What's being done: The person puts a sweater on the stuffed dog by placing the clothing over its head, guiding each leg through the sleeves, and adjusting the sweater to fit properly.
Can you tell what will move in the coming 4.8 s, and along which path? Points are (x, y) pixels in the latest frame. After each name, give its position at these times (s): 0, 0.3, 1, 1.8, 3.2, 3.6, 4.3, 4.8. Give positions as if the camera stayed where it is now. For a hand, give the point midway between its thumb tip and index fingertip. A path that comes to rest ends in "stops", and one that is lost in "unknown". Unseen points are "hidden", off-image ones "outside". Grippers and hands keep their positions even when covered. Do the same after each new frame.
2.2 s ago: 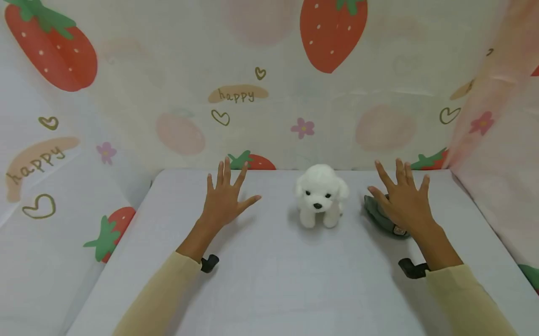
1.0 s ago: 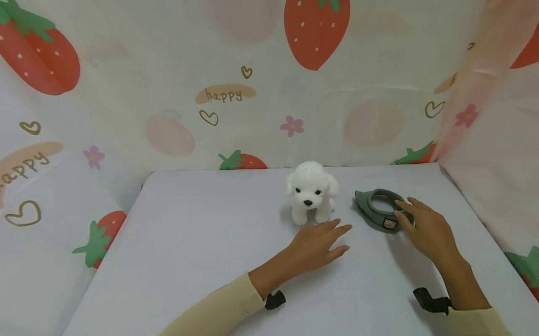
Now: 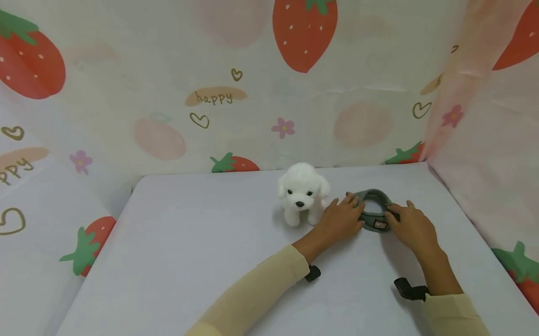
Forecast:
small gray-green sweater: (374, 211) (376, 211) (355, 188) (301, 182) (301, 188) stops
left hand: (355, 210) (354, 204) (329, 183) (282, 176) (275, 183) (274, 190) (275, 199) (284, 201)
right hand: (377, 207) (385, 205) (371, 183) (314, 169) (323, 182) (324, 194) (326, 188) (307, 198)

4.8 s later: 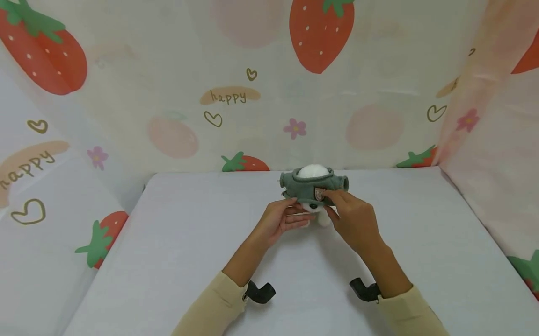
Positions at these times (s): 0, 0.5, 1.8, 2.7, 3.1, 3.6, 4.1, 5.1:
white stuffed dog: (313, 204) (313, 204) (314, 190) (319, 195) (319, 195) (321, 190) (315, 194) (316, 195)
small gray-green sweater: (313, 188) (314, 201) (312, 201) (316, 209) (317, 212) (315, 208) (314, 214) (317, 214)
left hand: (294, 201) (287, 211) (298, 176) (291, 191) (292, 194) (291, 197) (312, 232) (292, 194)
right hand: (318, 199) (319, 220) (313, 177) (326, 186) (327, 192) (323, 173) (310, 177) (327, 189)

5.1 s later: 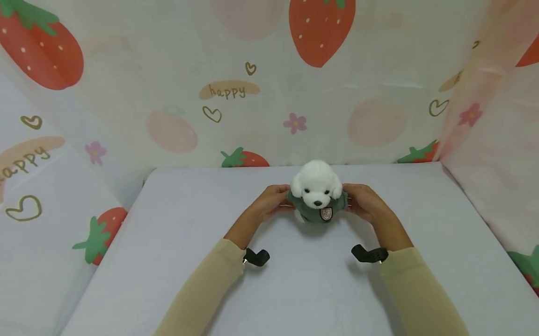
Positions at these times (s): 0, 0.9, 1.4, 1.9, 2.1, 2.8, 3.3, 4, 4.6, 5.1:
white stuffed dog: (317, 191) (314, 190) (314, 190) (313, 191) (314, 190) (315, 218) (317, 218) (320, 223) stops
small gray-green sweater: (318, 211) (314, 210) (314, 210) (313, 209) (314, 209) (315, 209) (321, 203) (315, 204) stops
left hand: (292, 191) (285, 185) (284, 188) (293, 185) (296, 186) (294, 198) (293, 196) (294, 204) (292, 208) (287, 199)
right hand: (328, 185) (331, 186) (329, 188) (321, 186) (319, 187) (320, 200) (331, 197) (307, 202) (304, 203) (301, 203)

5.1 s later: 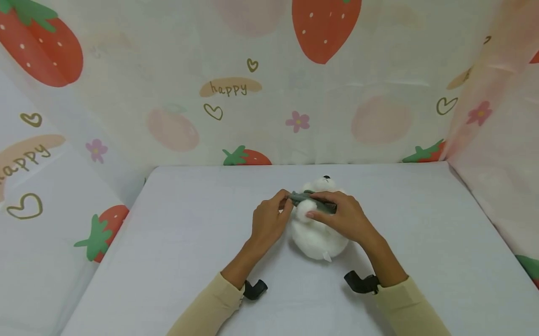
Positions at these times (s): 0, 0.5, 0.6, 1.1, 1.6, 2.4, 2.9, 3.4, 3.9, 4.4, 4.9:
white stuffed dog: (318, 226) (317, 227) (316, 227) (317, 230) (316, 229) (316, 229) (313, 229) (312, 230) (313, 227) (308, 222) (305, 223)
small gray-green sweater: (314, 202) (312, 203) (312, 203) (311, 205) (310, 205) (309, 207) (310, 209) (309, 211) (307, 213) (312, 205) (297, 205)
left hand: (288, 198) (291, 198) (292, 200) (302, 208) (295, 201) (294, 200) (295, 200) (293, 202) (289, 203) (296, 210) (300, 204)
right hand: (303, 203) (302, 203) (302, 203) (308, 203) (307, 203) (300, 199) (305, 198) (306, 199) (306, 198) (316, 211) (301, 204)

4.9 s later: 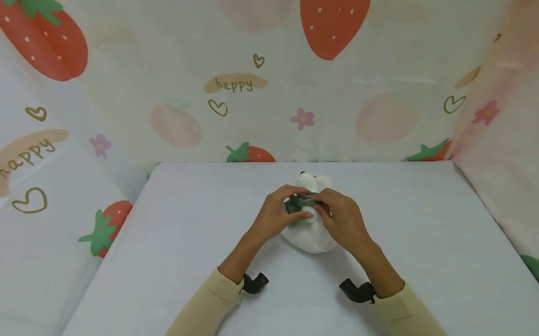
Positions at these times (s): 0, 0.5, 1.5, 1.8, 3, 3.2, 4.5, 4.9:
small gray-green sweater: (302, 203) (306, 204) (315, 201) (316, 207) (314, 208) (315, 208) (308, 204) (309, 214)
left hand: (305, 202) (298, 197) (302, 206) (303, 211) (302, 216) (295, 210) (284, 192) (284, 205)
right hand: (306, 202) (301, 197) (318, 197) (324, 196) (316, 206) (321, 201) (319, 196) (318, 203)

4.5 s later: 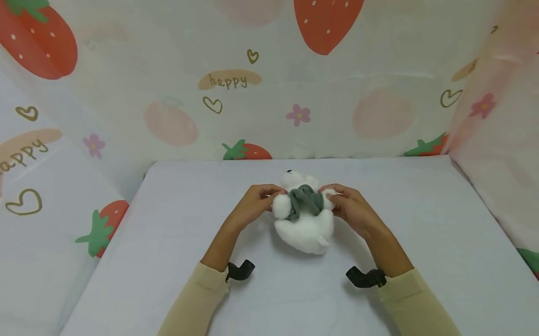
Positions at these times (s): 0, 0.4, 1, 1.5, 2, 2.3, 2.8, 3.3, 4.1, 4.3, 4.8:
white stuffed dog: (304, 216) (304, 218) (308, 217) (305, 221) (304, 224) (305, 224) (304, 223) (311, 222) (314, 220) (316, 220) (300, 222)
small gray-green sweater: (305, 201) (305, 211) (309, 209) (305, 212) (305, 214) (306, 211) (304, 210) (311, 207) (314, 204) (316, 206) (296, 206)
left hand: (281, 189) (280, 203) (278, 201) (275, 199) (279, 199) (281, 198) (283, 197) (285, 195) (287, 193) (288, 194) (292, 204)
right hand: (316, 193) (315, 200) (314, 201) (319, 202) (315, 201) (312, 194) (312, 196) (315, 190) (317, 192) (327, 192) (312, 215)

